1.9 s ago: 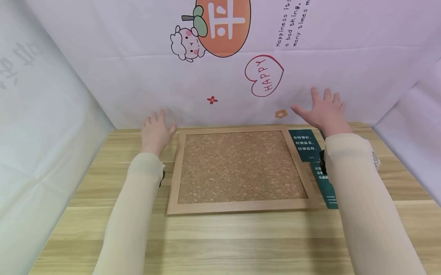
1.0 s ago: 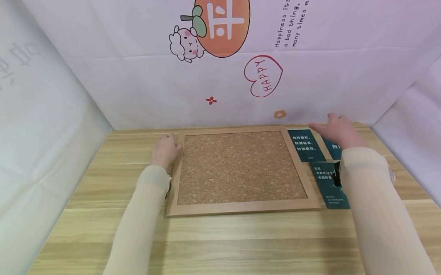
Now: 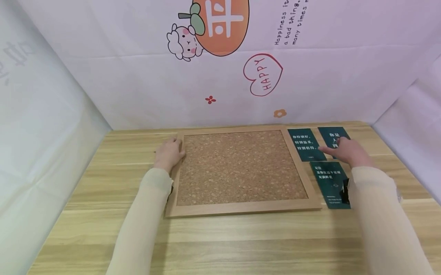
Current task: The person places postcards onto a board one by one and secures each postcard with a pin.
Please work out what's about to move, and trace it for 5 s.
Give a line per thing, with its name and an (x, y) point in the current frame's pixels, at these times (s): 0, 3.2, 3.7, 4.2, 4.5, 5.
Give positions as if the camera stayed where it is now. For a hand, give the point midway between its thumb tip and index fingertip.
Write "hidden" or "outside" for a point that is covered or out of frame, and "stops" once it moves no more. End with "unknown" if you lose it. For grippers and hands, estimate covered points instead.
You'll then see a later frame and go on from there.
dark green postcard with white text and small drawings: (333, 185) hidden hidden (322, 164) (307, 157) (274, 151)

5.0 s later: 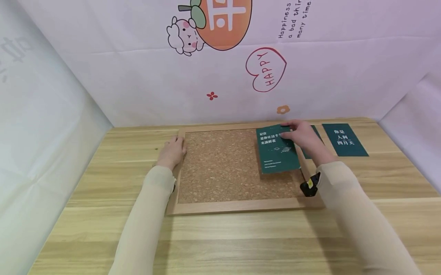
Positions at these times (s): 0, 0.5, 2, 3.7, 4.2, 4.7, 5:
dark green postcard with white text and small drawings: (278, 149) (250, 153) (213, 170) (210, 173) (207, 174) stops
right hand: (285, 129) (257, 134) (223, 152) (216, 161) (213, 163) (211, 164) (211, 167)

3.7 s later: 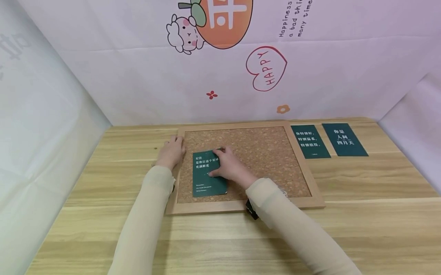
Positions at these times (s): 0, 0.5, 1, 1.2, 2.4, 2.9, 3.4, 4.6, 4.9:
dark green postcard with white text and small drawings: (209, 173) (206, 174) (204, 175) (204, 175) (199, 176) stops
right hand: (215, 161) (213, 162) (210, 164) (211, 166) (208, 168) stops

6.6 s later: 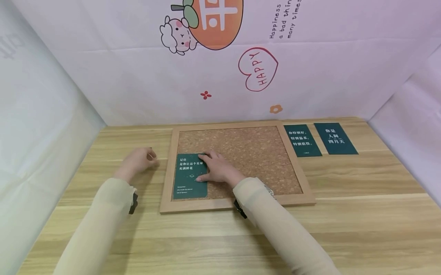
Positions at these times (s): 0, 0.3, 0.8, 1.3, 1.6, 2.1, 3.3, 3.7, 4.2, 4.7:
small metal thumbtack: hidden hidden hidden hidden hidden hidden hidden (178, 149) (187, 150) (190, 153)
left hand: (162, 160) (162, 162) (162, 163) (161, 163) (162, 163) (161, 163) (169, 152) (181, 149) (192, 149) (194, 151)

